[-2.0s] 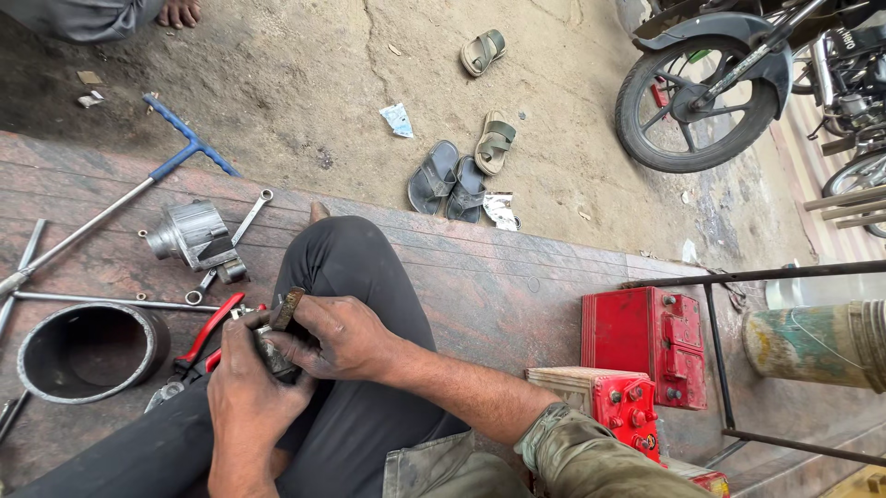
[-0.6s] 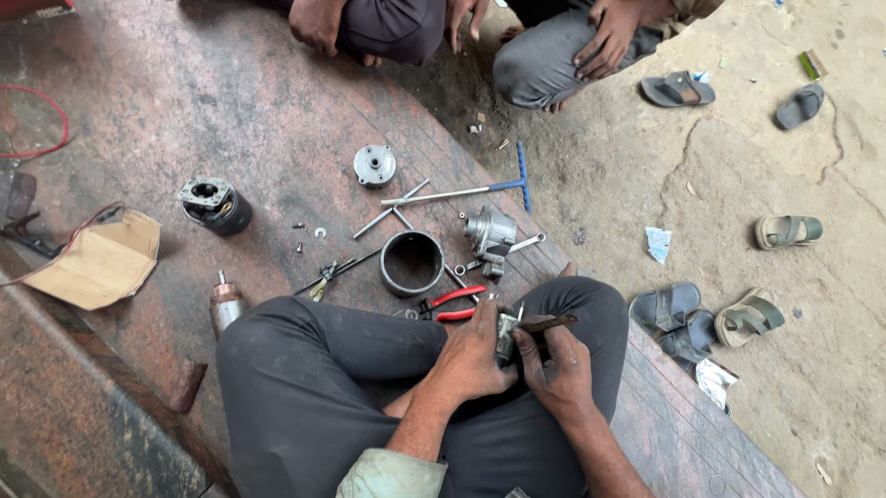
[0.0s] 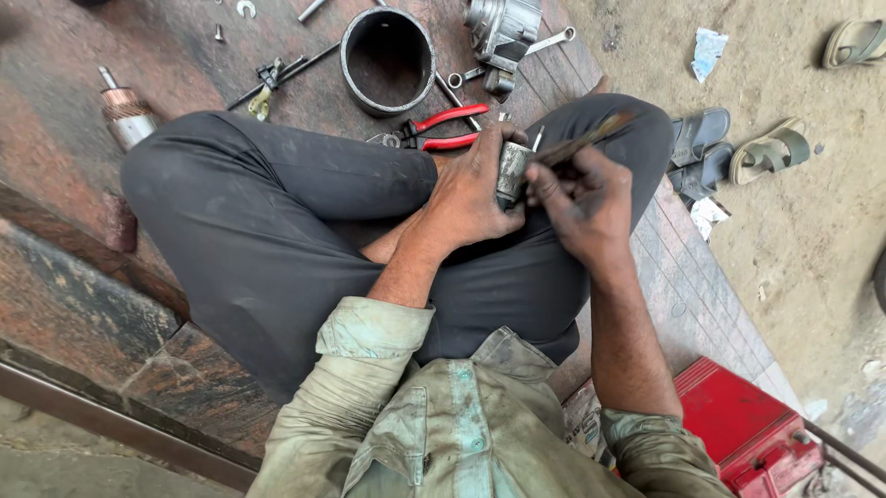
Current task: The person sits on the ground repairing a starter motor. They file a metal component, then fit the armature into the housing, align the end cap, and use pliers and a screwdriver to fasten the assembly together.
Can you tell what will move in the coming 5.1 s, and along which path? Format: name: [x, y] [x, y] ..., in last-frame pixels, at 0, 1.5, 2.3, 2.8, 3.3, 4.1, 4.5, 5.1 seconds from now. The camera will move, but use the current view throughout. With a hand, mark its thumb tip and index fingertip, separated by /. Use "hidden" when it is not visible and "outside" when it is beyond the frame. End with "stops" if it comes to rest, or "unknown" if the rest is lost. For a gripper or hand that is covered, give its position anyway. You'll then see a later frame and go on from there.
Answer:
metal solenoid cylinder with blue wire: [512, 170] [529, 177] [530, 172] [532, 172] [534, 171] [534, 172] [531, 170] [529, 166]
rusty flat hacksaw blade: [581, 140] [612, 152] [615, 151] [625, 145] [627, 141] [632, 135] [604, 152] [616, 149]
left hand: [526, 209]/[515, 129] [533, 219]/[529, 142] [531, 213]/[530, 129] [535, 210]/[539, 123] [538, 212]/[538, 114] [544, 214]/[543, 115] [544, 207]/[540, 113] [553, 201]/[531, 107]
right hand: [536, 169]/[542, 158] [550, 171]/[559, 167] [553, 168]/[565, 162] [558, 163]/[570, 161] [561, 158]/[572, 154] [562, 159]/[572, 157] [543, 173]/[557, 164] [553, 164]/[565, 164]

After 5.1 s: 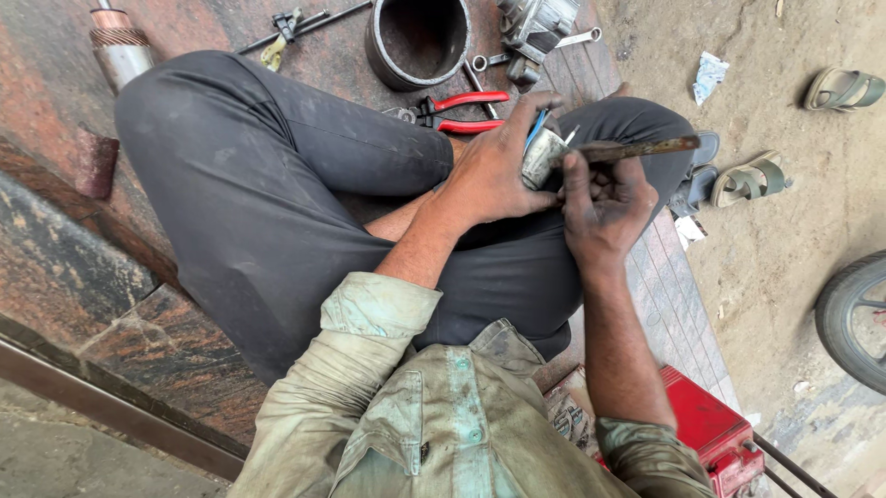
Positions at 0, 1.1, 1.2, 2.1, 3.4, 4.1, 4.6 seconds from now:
rusty flat hacksaw blade: [633, 149] [631, 152] [615, 155] [609, 152] [632, 154] [640, 146] [595, 192]
left hand: [560, 195]/[555, 94] [564, 194]/[556, 95] [564, 194]/[557, 97] [560, 197]/[556, 100] [556, 195]/[560, 110] [554, 189]/[575, 118] [567, 190]/[557, 104]
right hand: [566, 157]/[578, 159] [565, 165]/[579, 166] [558, 167]/[570, 168] [550, 169]/[568, 168] [567, 166]/[579, 163] [565, 167]/[572, 164] [557, 191]/[570, 184]

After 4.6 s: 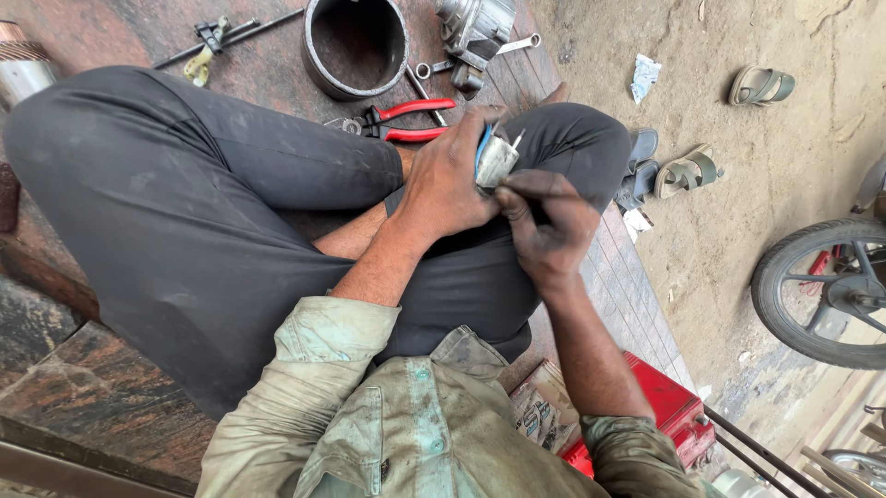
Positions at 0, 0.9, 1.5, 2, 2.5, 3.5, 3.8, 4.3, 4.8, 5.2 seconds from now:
metal solenoid cylinder with blue wire: [496, 160] [487, 178] [487, 181] [488, 183] [485, 182] [493, 191] [493, 190] [496, 189] [494, 178] [494, 172]
rusty flat hacksaw blade: [537, 192] [510, 251] [505, 240] [511, 240] [499, 238] [509, 234] [504, 232] [503, 248] [517, 231] [564, 150]
left hand: [512, 191]/[496, 109] [504, 217]/[498, 146] [499, 219]/[496, 148] [503, 221]/[494, 149] [499, 210]/[496, 149] [506, 220]/[511, 141] [507, 222]/[510, 139] [510, 222]/[513, 131] [509, 224]/[494, 117] [513, 222]/[492, 103]
right hand: [502, 193]/[513, 186] [500, 201]/[508, 201] [503, 209]/[504, 199] [503, 203]/[509, 193] [501, 211]/[501, 197] [515, 215]/[510, 205] [510, 213]/[507, 203] [510, 219]/[506, 205] [518, 207]/[516, 194] [520, 174]/[529, 159]

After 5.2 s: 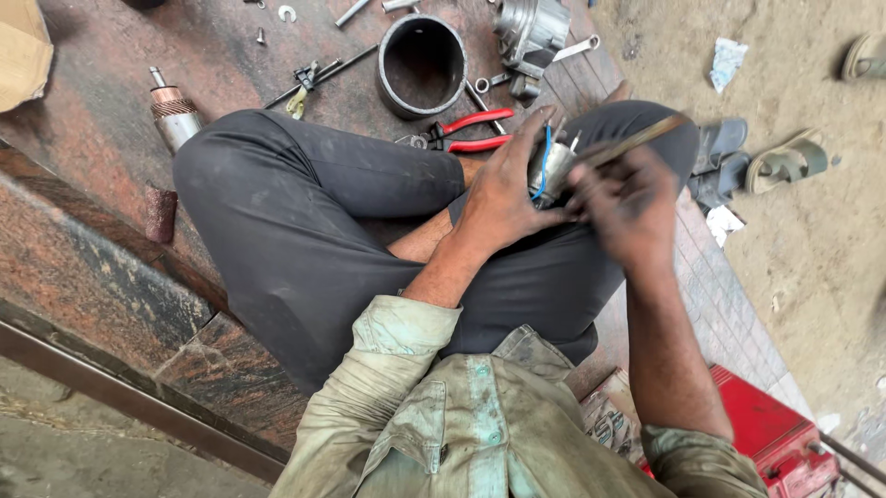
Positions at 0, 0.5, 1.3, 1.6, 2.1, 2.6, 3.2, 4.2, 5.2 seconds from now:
rusty flat hacksaw blade: [626, 144] [634, 151] [628, 169] [658, 167] [659, 166] [658, 159] [611, 165] [614, 159] [603, 165]
left hand: [574, 219]/[547, 105] [578, 212]/[551, 106] [576, 205]/[557, 103] [583, 203]/[570, 100] [579, 208]/[568, 99] [566, 202]/[557, 94] [572, 200]/[569, 98] [559, 202]/[546, 87] [552, 199]/[546, 99]
right hand: [580, 171]/[589, 155] [584, 170]/[597, 158] [576, 184]/[589, 173] [591, 179]/[606, 168] [595, 178]/[610, 166] [590, 172]/[604, 162] [572, 169]/[587, 160] [567, 165]/[583, 157] [561, 170]/[574, 160]

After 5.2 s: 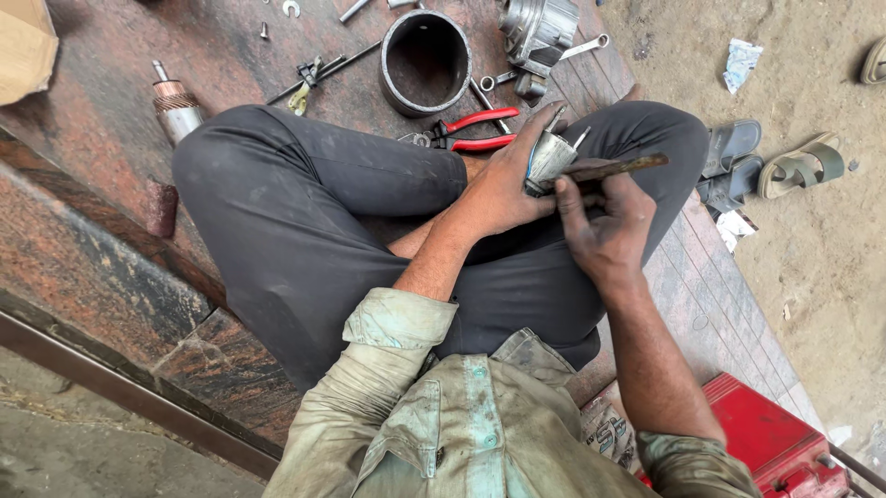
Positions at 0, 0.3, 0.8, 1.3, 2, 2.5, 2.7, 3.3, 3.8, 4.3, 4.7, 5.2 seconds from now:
metal solenoid cylinder with blue wire: [550, 162] [548, 161] [540, 157] [536, 156] [531, 163] [530, 163] [532, 164] [530, 165] [531, 167] [526, 162] [545, 196] [544, 205]
rusty flat hacksaw blade: [612, 169] [633, 156] [605, 185] [549, 235] [547, 232] [552, 205] [546, 232] [547, 218] [558, 201] [705, 208] [693, 216] [692, 232]
left hand: [558, 203]/[554, 99] [557, 205]/[546, 108] [549, 211]/[536, 110] [547, 207]/[524, 114] [543, 218]/[513, 118] [544, 215]/[514, 117] [541, 215]/[514, 120] [541, 208]/[513, 113] [543, 211]/[515, 114] [560, 211]/[510, 103] [588, 269]/[535, 121] [582, 233]/[572, 167]
right hand: [568, 173]/[582, 163] [572, 166]/[583, 158] [559, 178]/[570, 172] [539, 201]/[548, 201] [533, 204]/[545, 200] [546, 195]/[551, 184] [539, 206]/[547, 202] [544, 190]/[551, 187] [547, 179]/[560, 173] [678, 185]/[686, 179] [655, 184]/[657, 174] [659, 183]/[666, 166]

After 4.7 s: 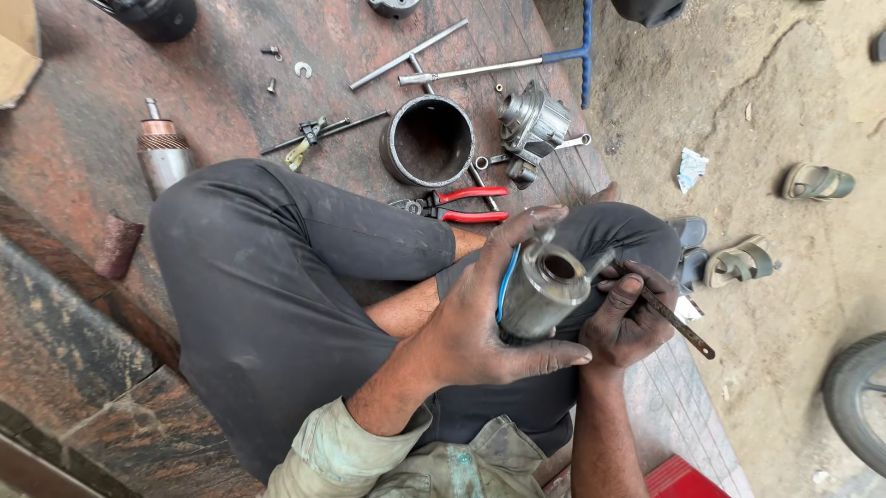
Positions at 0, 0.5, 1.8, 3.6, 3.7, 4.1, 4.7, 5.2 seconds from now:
metal solenoid cylinder with blue wire: [543, 289] [534, 291] [145, 223] hidden hidden hidden hidden hidden
cast aluminium starter drive housing: [533, 127] [533, 127] [533, 127] [533, 127] [533, 127] [530, 132] [513, 134] [423, 217]
left hand: [581, 366]/[538, 218] [569, 322]/[564, 260] [170, 203]/[121, 201] unknown
right hand: [632, 279]/[632, 269] [636, 279]/[641, 262] [458, 235]/[464, 229] [429, 223]/[413, 205] [412, 221]/[406, 200] [404, 221]/[398, 171] [406, 226]/[390, 192] [420, 233]/[410, 212]

